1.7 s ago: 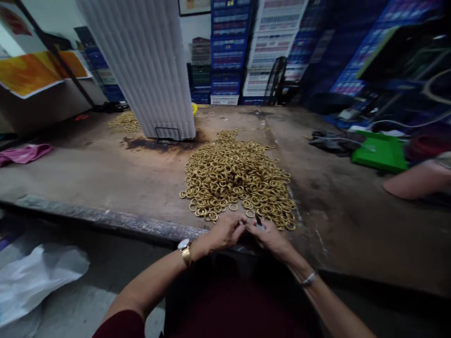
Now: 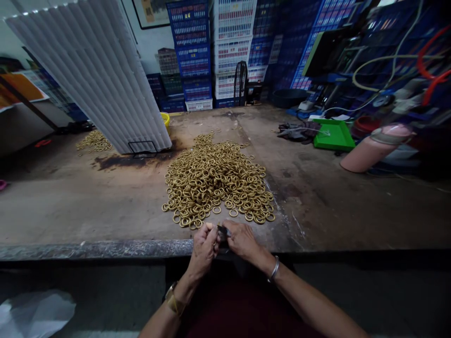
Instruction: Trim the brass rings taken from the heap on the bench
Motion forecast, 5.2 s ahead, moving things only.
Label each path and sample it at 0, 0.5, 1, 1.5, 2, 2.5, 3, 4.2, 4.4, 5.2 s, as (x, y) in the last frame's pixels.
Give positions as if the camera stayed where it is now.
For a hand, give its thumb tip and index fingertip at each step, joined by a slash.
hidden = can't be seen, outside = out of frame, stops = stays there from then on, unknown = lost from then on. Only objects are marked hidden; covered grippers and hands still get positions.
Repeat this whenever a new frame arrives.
small dark-bladed trimming knife: (225, 232) (218, 210) (224, 212) (231, 214) (231, 215) (221, 228) (219, 196) (230, 217) (229, 217) (222, 225)
left hand: (217, 227)/(217, 236) (209, 228)/(211, 233) (210, 224)/(209, 227) (218, 227)/(220, 227) (215, 224)/(216, 233) (212, 222)/(213, 232) (209, 223)/(211, 230) (219, 226)/(220, 226) (219, 224)/(221, 227) (215, 221)/(216, 230)
right hand: (230, 232)/(224, 231) (218, 213)/(219, 207) (222, 215)/(219, 214) (221, 221)/(223, 224) (221, 219)/(222, 226) (224, 230)/(219, 229) (220, 199)/(220, 195) (222, 217)/(223, 221) (221, 217)/(222, 223) (225, 228)/(220, 228)

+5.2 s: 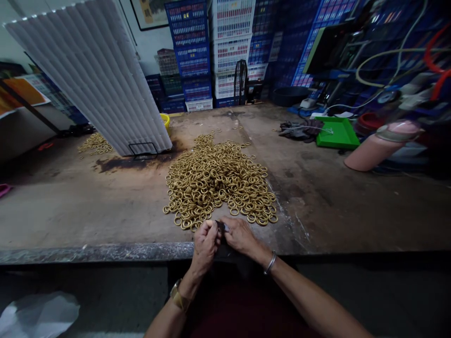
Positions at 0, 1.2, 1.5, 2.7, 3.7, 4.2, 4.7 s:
small dark-bladed trimming knife: (224, 227) (226, 207) (231, 214) (224, 228) (217, 193) (229, 219) (229, 216)
brass ring: hidden (217, 211) (217, 221) (216, 226) hidden hidden hidden
left hand: (216, 224)/(217, 232) (212, 221)/(213, 221) (213, 222)/(213, 223) (216, 223)/(216, 231) (206, 228)/(208, 230) (212, 221)/(214, 222) (216, 224)/(217, 231)
right hand: (227, 230)/(222, 230) (218, 208)/(220, 208) (218, 220)/(223, 220) (226, 230)/(222, 233) (216, 194)/(216, 195) (221, 219)/(218, 221) (219, 220)/(220, 225)

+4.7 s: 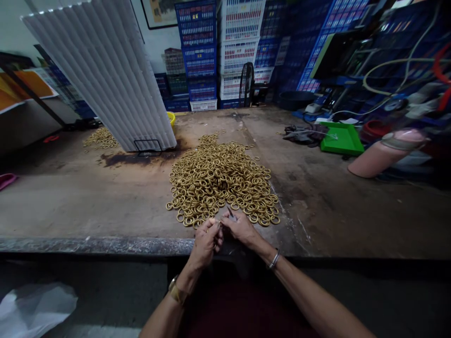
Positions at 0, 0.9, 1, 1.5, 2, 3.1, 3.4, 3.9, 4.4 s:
small dark-bladed trimming knife: (232, 215) (223, 207) (219, 203) (217, 200) (229, 219) (222, 225) (219, 204) (215, 200) (229, 213)
bunch of brass rings: hidden (213, 247) (211, 244) (205, 239) (213, 237) (214, 239) (210, 244) (203, 237) hidden
left hand: (220, 221)/(220, 229) (216, 227)/(216, 234) (213, 226)/(214, 233) (207, 223)/(208, 226) (213, 220)/(216, 221) (215, 224)/(216, 231) (211, 224)/(213, 230) (204, 221)/(206, 225) (213, 219)/(214, 221)
right hand: (222, 218)/(223, 223) (224, 211)/(220, 207) (218, 205)/(216, 202) (216, 201)/(215, 201) (222, 218)/(221, 219) (226, 225)/(220, 221) (218, 206)/(217, 203) (214, 202)/(212, 202) (219, 218)/(219, 219)

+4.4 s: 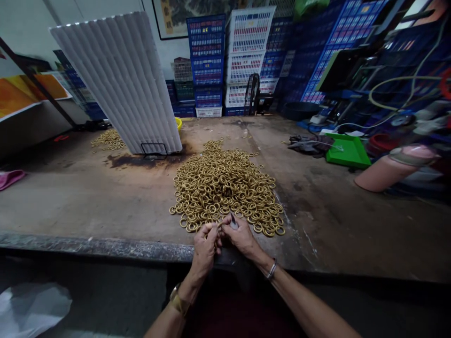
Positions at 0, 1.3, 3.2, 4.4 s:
small dark-bladed trimming knife: (233, 221) (234, 225) (224, 226) (236, 227)
left hand: (217, 226)/(218, 228) (225, 233)/(223, 243) (236, 273)/(237, 274) (225, 235)/(226, 244)

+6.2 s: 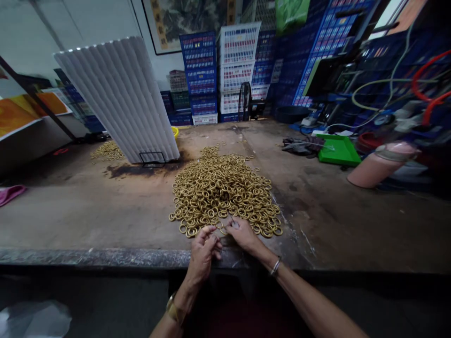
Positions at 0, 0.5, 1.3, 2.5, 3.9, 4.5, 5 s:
small dark-bladed trimming knife: (235, 223) (233, 226) (226, 240) (223, 224) (235, 224) (235, 233) (226, 238)
brass ring: (223, 230) (223, 237) (219, 237) (217, 237) hidden hidden hidden
left hand: (218, 235)/(216, 230) (222, 239)/(225, 240) (218, 234)/(218, 242) (214, 238)/(216, 246) (225, 234)/(226, 240) (220, 232)/(219, 240) (219, 235)/(218, 243)
right hand: (228, 229)/(227, 230) (224, 232)/(226, 235) (228, 244)/(222, 245) (224, 228)/(221, 223) (225, 228)/(229, 235) (228, 232)/(229, 239) (231, 239)/(226, 240)

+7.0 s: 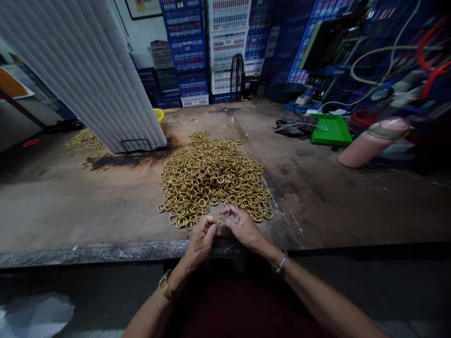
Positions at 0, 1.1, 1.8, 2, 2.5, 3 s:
small dark-bladed trimming knife: (234, 216) (230, 223) (218, 211) (216, 198) (211, 195) (222, 208)
brass ring: (220, 222) (218, 227) (211, 232) hidden hidden hidden
left hand: (217, 224)/(219, 226) (216, 224)/(217, 234) (208, 231)/(210, 238) (199, 229)/(203, 236) (197, 229)/(200, 235) (202, 227)/(204, 229)
right hand: (224, 218)/(222, 215) (222, 223)/(223, 230) (222, 216)/(217, 213) (217, 200)/(217, 196) (215, 196)/(214, 196) (223, 210)/(218, 208)

